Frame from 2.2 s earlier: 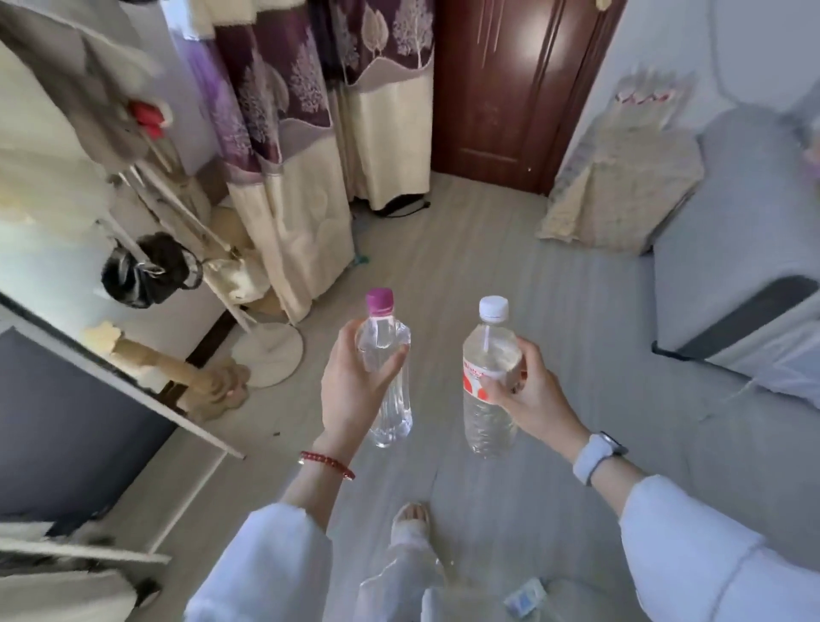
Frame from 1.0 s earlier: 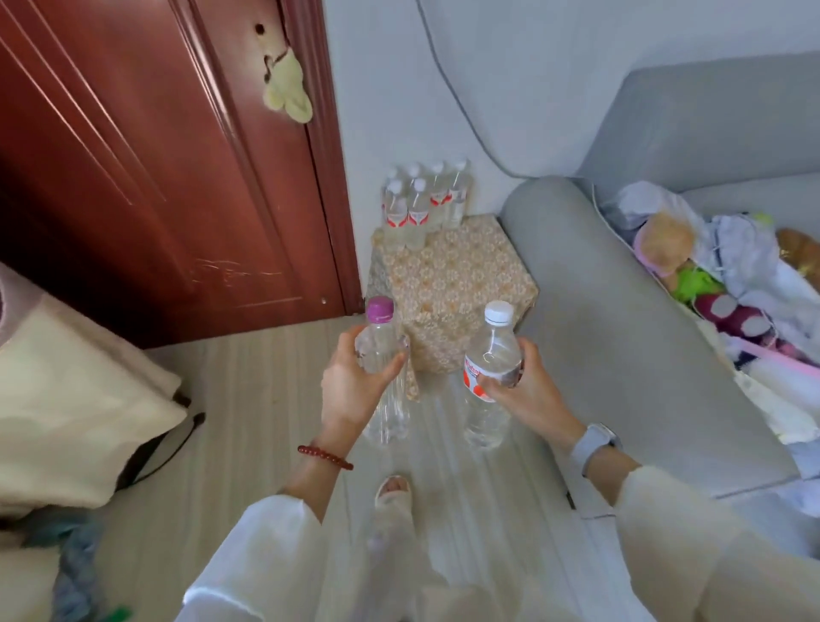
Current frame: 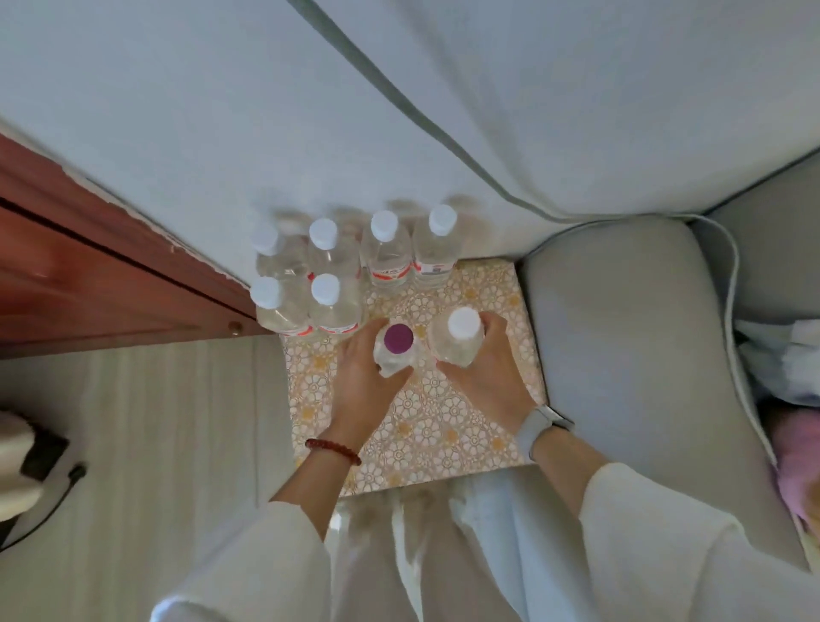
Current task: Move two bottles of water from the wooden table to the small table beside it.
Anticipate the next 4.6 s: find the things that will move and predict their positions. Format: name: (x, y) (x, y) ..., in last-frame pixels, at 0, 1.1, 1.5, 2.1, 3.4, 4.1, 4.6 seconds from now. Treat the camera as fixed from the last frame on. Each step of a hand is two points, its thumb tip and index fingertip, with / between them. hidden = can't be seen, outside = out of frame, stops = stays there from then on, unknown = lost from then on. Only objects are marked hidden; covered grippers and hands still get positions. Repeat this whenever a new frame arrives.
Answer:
clear water bottle with purple cap: (395, 349) (396, 298) (392, 292) (392, 290) hidden hidden hidden
white-capped water bottle with red label: (457, 337) (438, 302) (435, 284) (438, 283) hidden hidden hidden
left hand: (412, 369)/(385, 319) (378, 316)/(384, 298) (382, 303)/(384, 285) (383, 312)/(384, 271) unknown
right hand: (437, 361)/(470, 314) (440, 303)/(446, 276) (436, 283)/(441, 257) (443, 289)/(450, 238) unknown

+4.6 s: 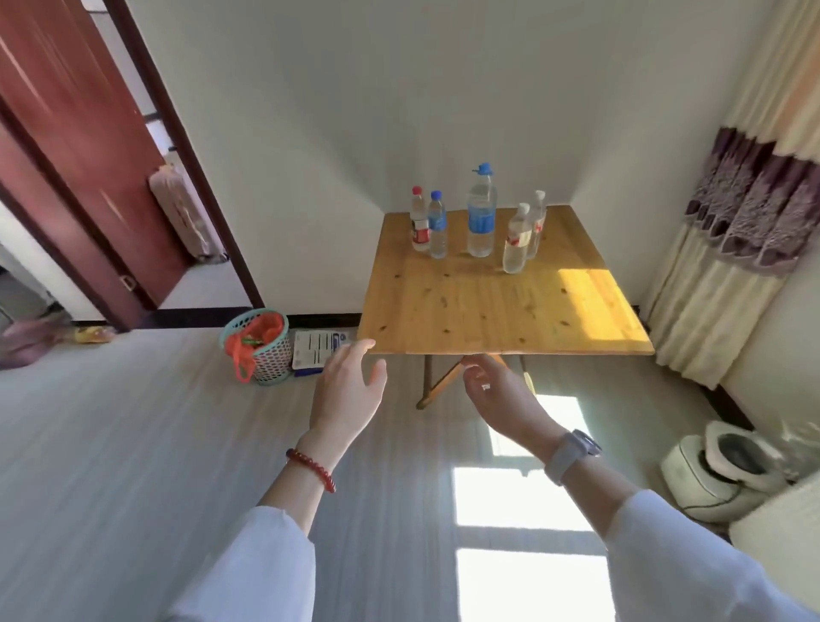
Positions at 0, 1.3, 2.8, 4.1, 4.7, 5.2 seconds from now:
red-capped water bottle: (419, 221) (422, 222) outside hidden hidden hidden
small blue-capped water bottle: (437, 226) (438, 224) outside hidden hidden hidden
left hand: (380, 356)/(372, 338) (424, 222)/(416, 211) outside unknown
right hand: (465, 368)/(460, 357) (428, 229)/(443, 219) outside unknown

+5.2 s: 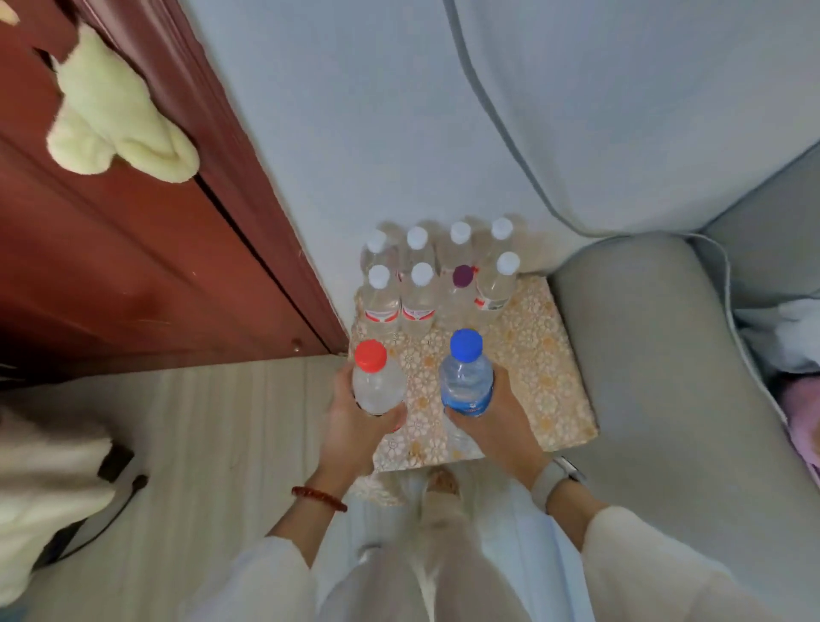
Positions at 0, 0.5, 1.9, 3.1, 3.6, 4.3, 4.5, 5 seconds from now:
red-capped water bottle: (377, 382) (389, 340) stops
small blue-capped water bottle: (466, 377) (434, 337) (424, 335) stops
left hand: (406, 404)/(366, 362) (406, 360)/(378, 321) (387, 376)/(353, 342) unknown
right hand: (447, 405)/(463, 369) (415, 360)/(433, 322) (432, 373)/(443, 350) unknown

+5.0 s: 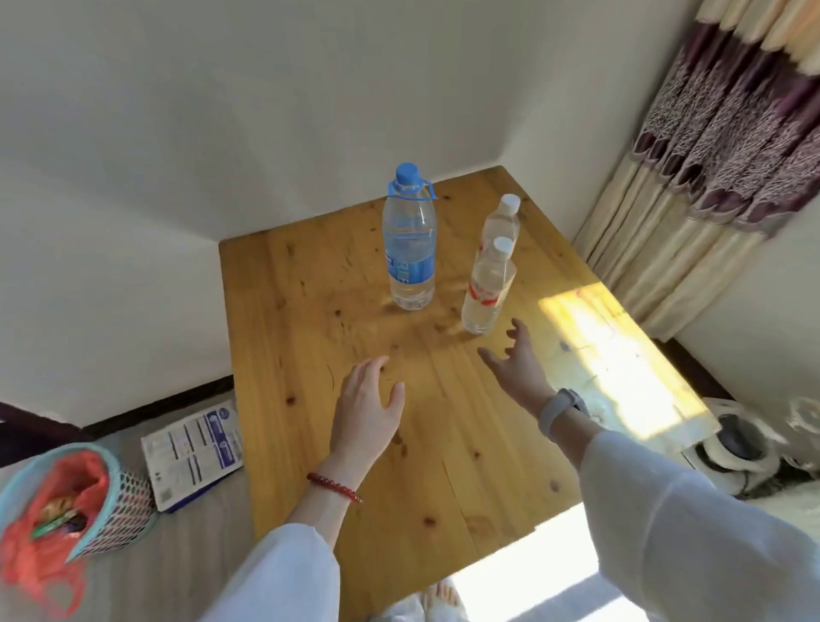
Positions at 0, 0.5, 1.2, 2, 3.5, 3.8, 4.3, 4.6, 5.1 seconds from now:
white-capped water bottle with red label: (498, 232) (498, 232) (496, 248) (452, 460) hidden hidden hidden hidden hidden
white-capped water bottle with red label: (487, 289) (493, 291) (517, 312) (532, 502) hidden hidden hidden hidden hidden
left hand: (401, 378)/(387, 351) (445, 293)/(443, 273) (504, 268)/(486, 236) (478, 464)/(457, 421) unknown
right hand: (476, 344)/(512, 316) (478, 300)/(511, 283) (499, 324)/(533, 306) (519, 499)/(557, 474) unknown

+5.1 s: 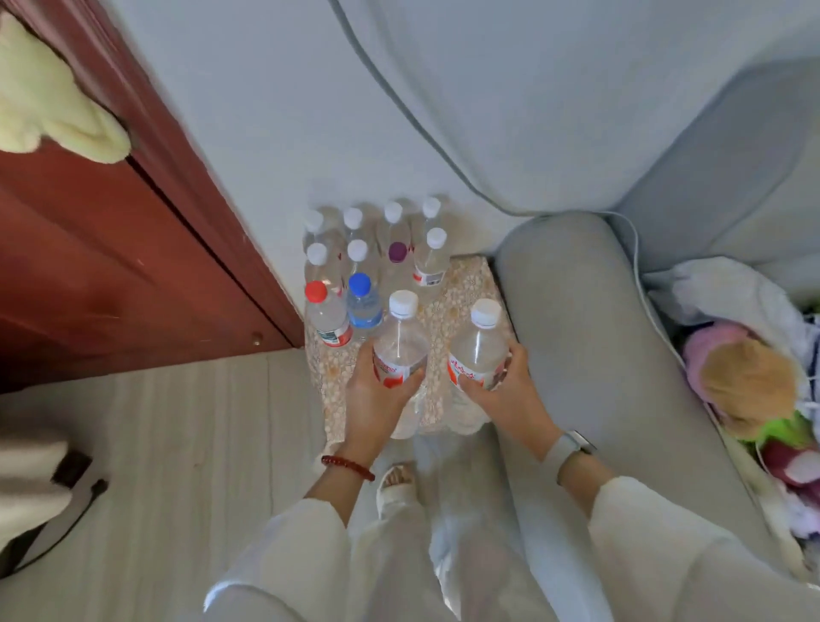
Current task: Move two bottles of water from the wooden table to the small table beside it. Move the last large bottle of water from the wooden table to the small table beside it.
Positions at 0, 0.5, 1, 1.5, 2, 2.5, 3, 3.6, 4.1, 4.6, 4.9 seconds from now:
white-capped water bottle with red label: (401, 359) (421, 336) (417, 326) (413, 296) stops
white-capped water bottle with red label: (475, 363) (465, 310) (467, 304) (457, 274) (445, 263) (448, 259) (421, 517) hidden hidden hidden hidden
left hand: (425, 371)/(392, 338) (434, 347)/(406, 314) (429, 327)/(406, 302) (408, 302)/(404, 278) (402, 299)/(400, 273) (397, 284)/(383, 258) outside unknown
right hand: (457, 382)/(493, 347) (446, 339)/(470, 308) (465, 325)/(457, 293) (451, 293)/(453, 278) (437, 281)/(439, 266) (446, 265)/(443, 247) outside unknown

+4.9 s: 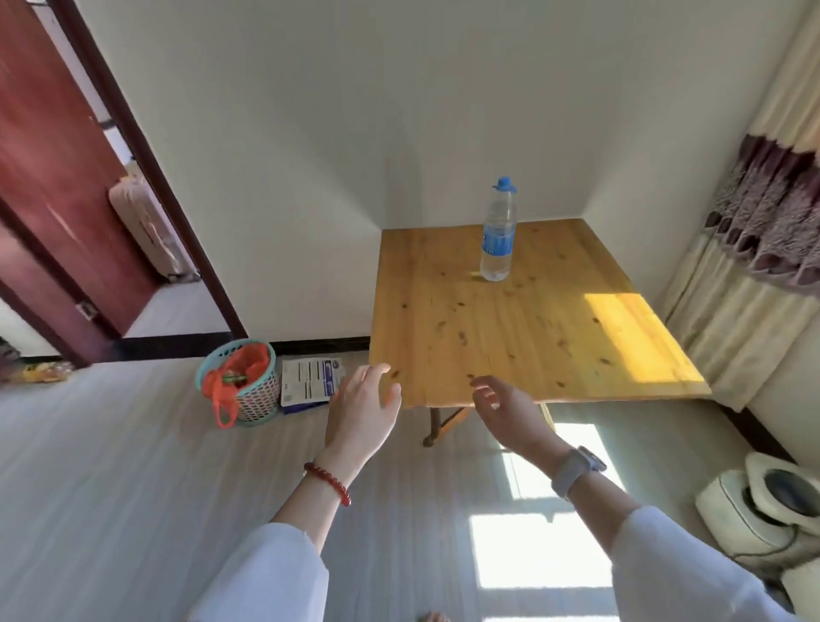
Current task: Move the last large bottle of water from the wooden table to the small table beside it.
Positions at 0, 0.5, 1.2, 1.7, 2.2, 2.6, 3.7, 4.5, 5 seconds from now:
large water bottle with blue cap and handle: (498, 232) (498, 232) (502, 222) (502, 255) (630, 381) outside hidden hidden hidden
left hand: (396, 379)/(386, 361) (452, 258)/(445, 249) (511, 218)/(498, 201) (508, 228)/(502, 235) (638, 370)/(644, 345) outside unknown
right hand: (475, 390)/(470, 383) (501, 271)/(506, 263) (506, 254)/(521, 245) (491, 255)/(519, 240) (600, 372)/(666, 368) outside unknown

